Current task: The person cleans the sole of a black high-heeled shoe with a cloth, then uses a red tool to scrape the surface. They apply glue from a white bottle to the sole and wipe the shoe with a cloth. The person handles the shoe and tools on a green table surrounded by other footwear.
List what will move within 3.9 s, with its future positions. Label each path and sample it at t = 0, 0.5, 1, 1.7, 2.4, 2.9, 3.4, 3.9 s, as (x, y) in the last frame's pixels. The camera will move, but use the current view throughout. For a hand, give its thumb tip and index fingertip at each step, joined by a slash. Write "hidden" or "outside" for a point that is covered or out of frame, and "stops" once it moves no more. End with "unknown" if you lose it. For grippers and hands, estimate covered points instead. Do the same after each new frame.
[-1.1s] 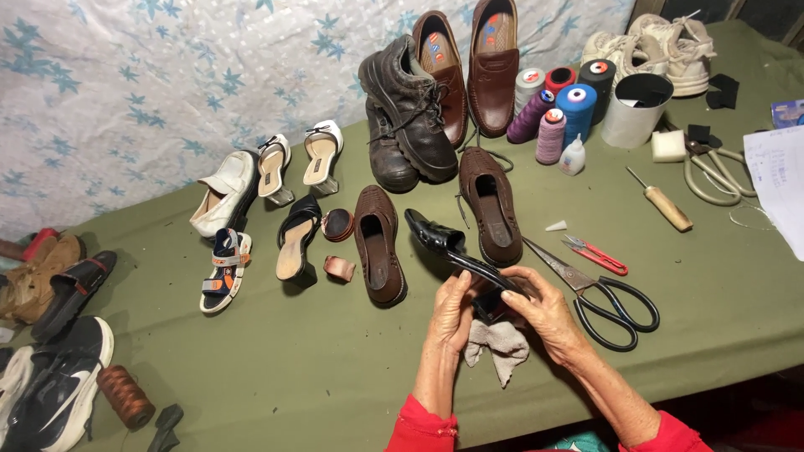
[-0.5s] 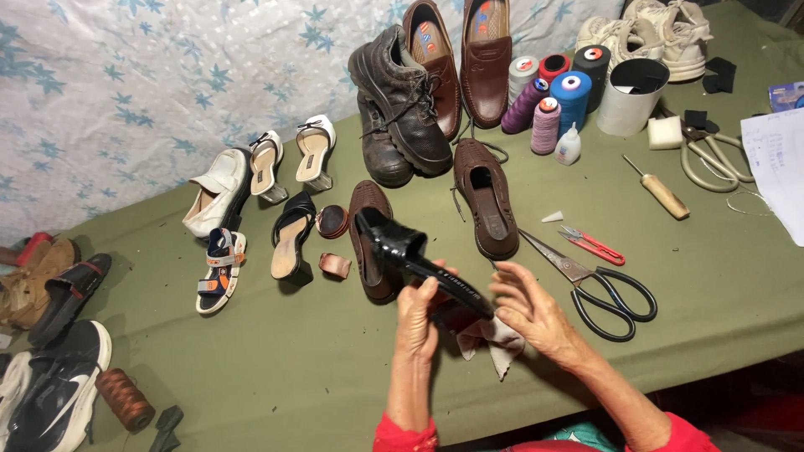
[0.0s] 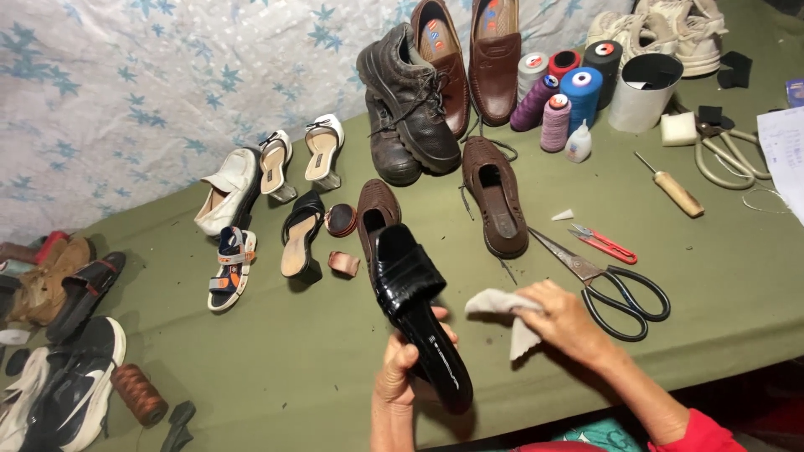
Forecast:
glossy black high-heeled mule: (421, 316) (460, 333) (466, 336) (452, 333) (446, 330) (425, 321) (436, 316) (431, 305)
white cloth: (510, 316) (482, 296) (481, 299) (516, 286) (541, 316) (515, 328) (477, 328) (474, 330)
left hand: (415, 350)/(443, 313) (463, 368)/(474, 340) (467, 373)/(490, 352) (446, 373)/(479, 340) (437, 366)/(473, 333) (426, 358)/(450, 320) (440, 348)/(452, 319) (435, 333)/(451, 304)
right hand: (517, 312)/(513, 300) (483, 310)/(467, 289) (491, 317)/(477, 300) (519, 289)/(510, 275) (536, 297)/(528, 293) (519, 320)/(504, 305) (473, 326)/(464, 312) (479, 339)/(464, 322)

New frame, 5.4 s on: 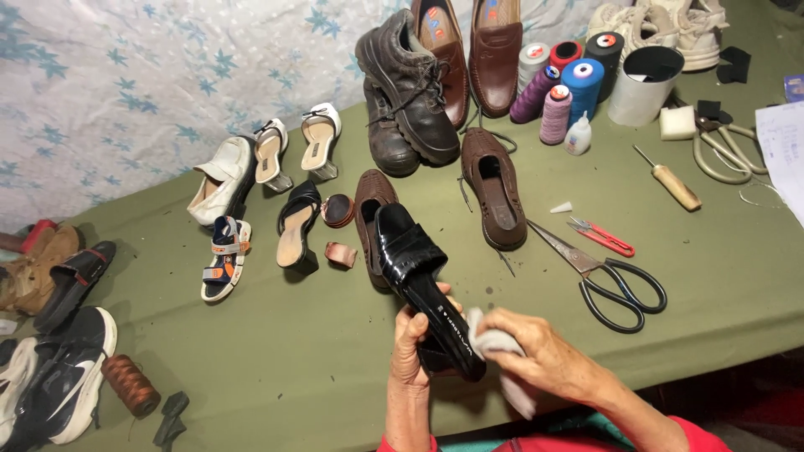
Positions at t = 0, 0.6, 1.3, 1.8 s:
glossy black high-heeled mule: (425, 291) (408, 320) (431, 312) (442, 317)
white cloth: (499, 353) (491, 342) (439, 342) (454, 323)
left hand: (426, 317)/(446, 288) (403, 353)/(433, 315) (432, 350)/(440, 316) (438, 348)/(452, 312)
right hand: (486, 353)/(480, 345) (491, 337)/(480, 335) (433, 339)/(424, 323) (473, 334)/(450, 308)

